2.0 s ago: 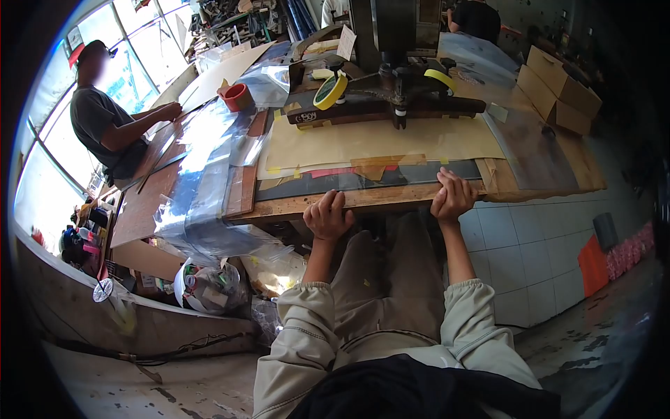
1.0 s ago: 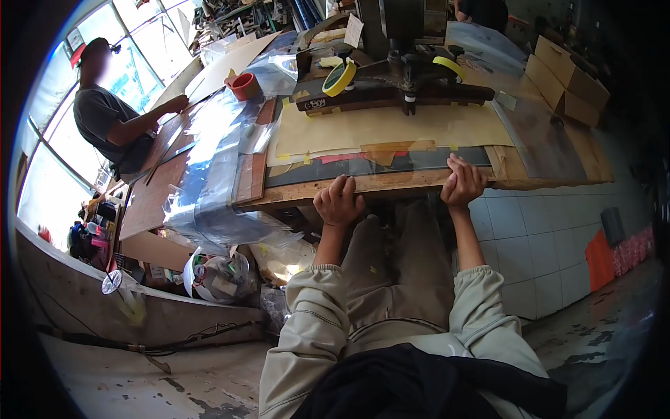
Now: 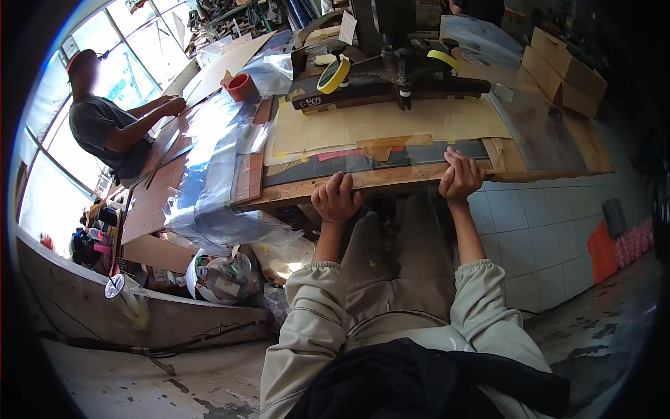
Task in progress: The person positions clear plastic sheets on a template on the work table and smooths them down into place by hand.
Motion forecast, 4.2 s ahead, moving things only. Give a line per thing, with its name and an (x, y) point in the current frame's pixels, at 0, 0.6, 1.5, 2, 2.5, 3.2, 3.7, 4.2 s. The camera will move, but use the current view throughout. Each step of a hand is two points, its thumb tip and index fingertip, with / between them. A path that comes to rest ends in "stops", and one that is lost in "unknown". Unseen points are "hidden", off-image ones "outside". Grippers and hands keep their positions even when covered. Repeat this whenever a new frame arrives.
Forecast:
clear plastic sheet: (398, 168) (397, 168) (397, 167) (396, 167) (391, 163) (388, 163) (392, 158) (406, 150)
right hand: (451, 165)/(448, 154) (450, 165)/(447, 154) (450, 165)/(447, 155) (438, 171)/(446, 153) (435, 176)/(429, 160) (443, 166)/(437, 159) (440, 131)/(440, 124) (438, 120)/(434, 104)

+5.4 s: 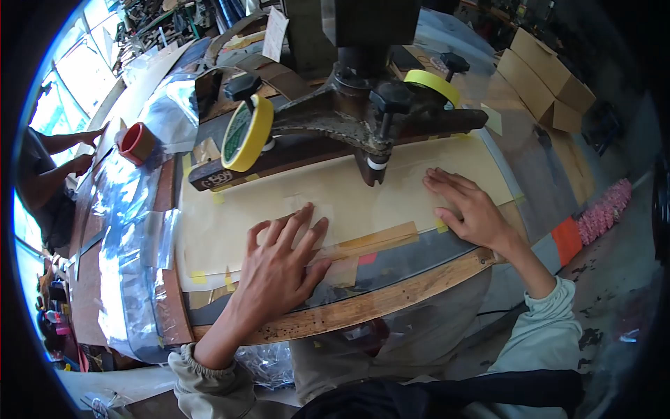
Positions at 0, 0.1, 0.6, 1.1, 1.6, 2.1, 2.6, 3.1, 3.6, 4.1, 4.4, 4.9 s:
clear plastic sheet: (387, 274) (387, 275) (375, 286) (339, 271) (342, 270) (346, 276) (354, 274) (361, 278) (375, 290) (369, 262) (358, 248) (352, 245)
left hand: (324, 261)/(319, 224) (325, 268)/(318, 229) (285, 301)/(274, 260) (259, 261)/(251, 205) (259, 264)/(259, 218) (260, 267)/(266, 223) (257, 265)/(273, 248) (262, 278)/(279, 249) (297, 317)/(277, 264) (286, 266)/(278, 214) (281, 255)/(275, 207) (276, 233)/(273, 195)
right hand: (437, 213)/(430, 183) (435, 219)/(428, 187) (450, 211)/(446, 193) (447, 200)/(425, 172) (450, 200)/(436, 184) (448, 203)/(428, 197) (452, 209)/(428, 209) (454, 207)/(440, 211) (468, 237)/(453, 222) (463, 198)/(440, 181) (453, 186)/(429, 165) (454, 177)/(429, 154)

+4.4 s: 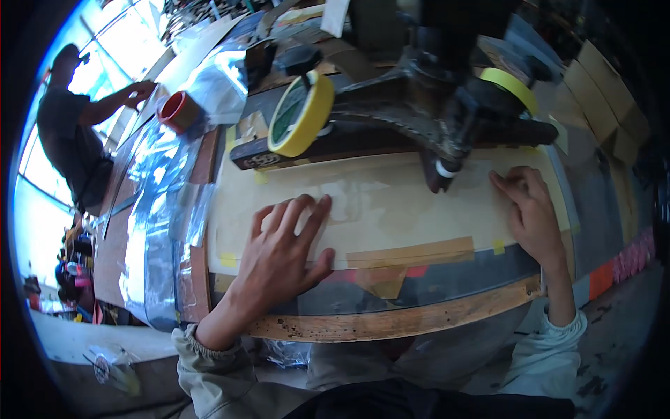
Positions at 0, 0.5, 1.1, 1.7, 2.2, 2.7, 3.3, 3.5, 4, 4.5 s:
clear plastic sheet: (408, 257) (402, 252) (417, 244) (414, 241) (413, 236) (415, 236) (404, 246) (405, 245) (414, 239) (412, 239)
left hand: (323, 252)/(324, 198) (321, 227)/(323, 184) (323, 223)/(324, 182) (320, 226)/(328, 189) (324, 231)/(332, 188) (331, 233)/(333, 186) (331, 232)/(331, 188) (328, 230)/(329, 185) (331, 237)/(336, 197) (333, 233)/(337, 194)
right hand: (516, 203)/(497, 177) (519, 194)/(498, 164) (515, 191)/(500, 161) (484, 214)/(481, 185) (487, 213)/(484, 185) (490, 212)/(487, 183) (495, 206)/(485, 175) (494, 203)/(485, 174) (492, 201)/(489, 181) (491, 192)/(486, 176)

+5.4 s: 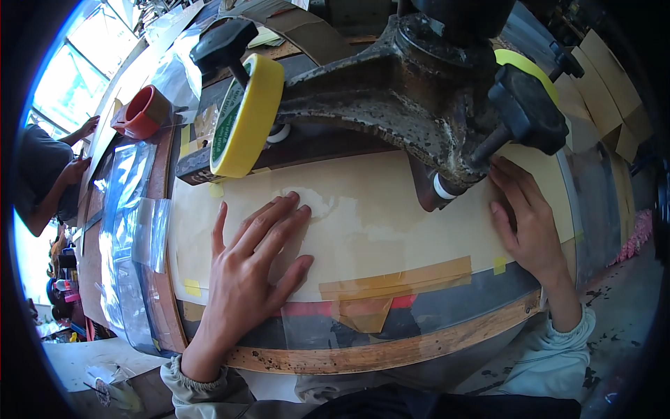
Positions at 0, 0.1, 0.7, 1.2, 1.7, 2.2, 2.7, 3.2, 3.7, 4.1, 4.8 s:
clear plastic sheet: (396, 266) (396, 266) (394, 268) (393, 271) (392, 272) (401, 264) (393, 271) (397, 270) (397, 270) (398, 302) (397, 338)
right hand: (498, 204)/(496, 169) (497, 203)/(495, 169) (499, 203)/(495, 169) (501, 202)/(495, 166) (499, 202)/(494, 167) (500, 202)/(493, 168) (500, 201)/(494, 167) (497, 204)/(495, 172) (498, 203)/(499, 171) (494, 284)/(500, 250) (499, 335)/(499, 297)

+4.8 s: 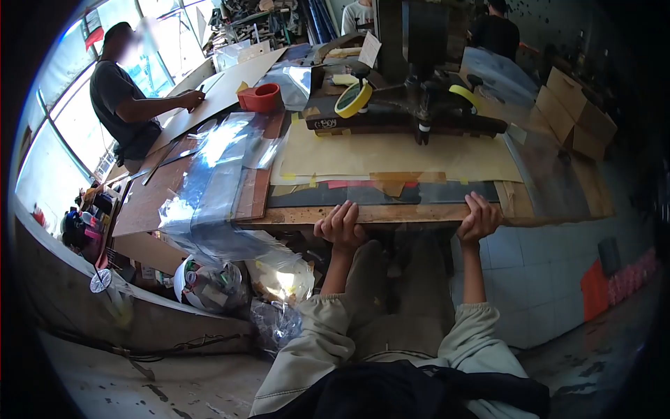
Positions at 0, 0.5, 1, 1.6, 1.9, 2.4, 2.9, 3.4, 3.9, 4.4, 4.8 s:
left hand: (359, 224)/(355, 204) (361, 225)/(353, 206) (361, 224)/(354, 206) (361, 225)/(353, 206) (361, 225)/(353, 206) (360, 226)/(353, 206) (361, 224)/(353, 206) (360, 224)/(354, 206) (360, 225)/(353, 208) (350, 231)/(355, 218) (352, 212)/(356, 203)
right hand: (472, 213)/(468, 197) (471, 213)/(467, 196) (471, 213)/(467, 196) (471, 213)/(468, 195) (472, 213)/(468, 196) (471, 212)/(467, 196) (471, 211)/(467, 196) (470, 211)/(468, 196) (461, 218)/(467, 199) (465, 221)/(458, 207) (487, 200)/(477, 190)

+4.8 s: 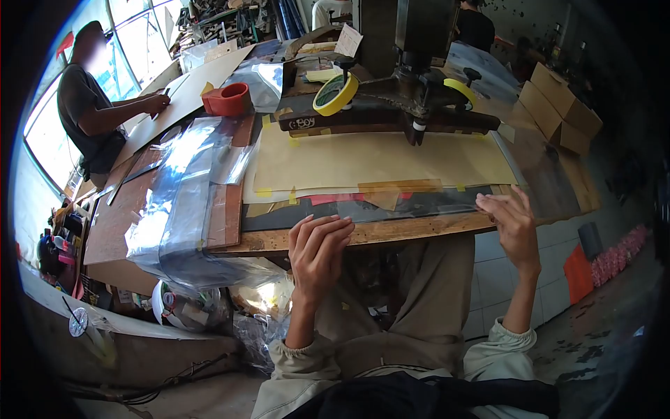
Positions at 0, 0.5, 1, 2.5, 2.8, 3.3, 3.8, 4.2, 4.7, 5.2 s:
clear plastic sheet: (410, 220) (408, 251) (403, 214) (400, 113) (408, 124) (413, 140) (404, 120) (401, 110) (399, 108) (400, 121)
left hand: (346, 235)/(350, 224) (342, 320)/(337, 304) (333, 177)/(325, 162) (318, 112)/(320, 113) (332, 120)/(339, 121) (331, 131)/(339, 133) (303, 114)/(311, 118) (295, 107)/(302, 109) (299, 107)/(305, 108) (290, 116)/(295, 121)
right hand: (492, 210)/(482, 200) (497, 292)/(489, 269) (457, 168)/(453, 154) (504, 104)/(499, 106) (501, 110)/(500, 113) (503, 125)/(502, 129) (501, 118)/(498, 122) (494, 113)/(490, 116) stops

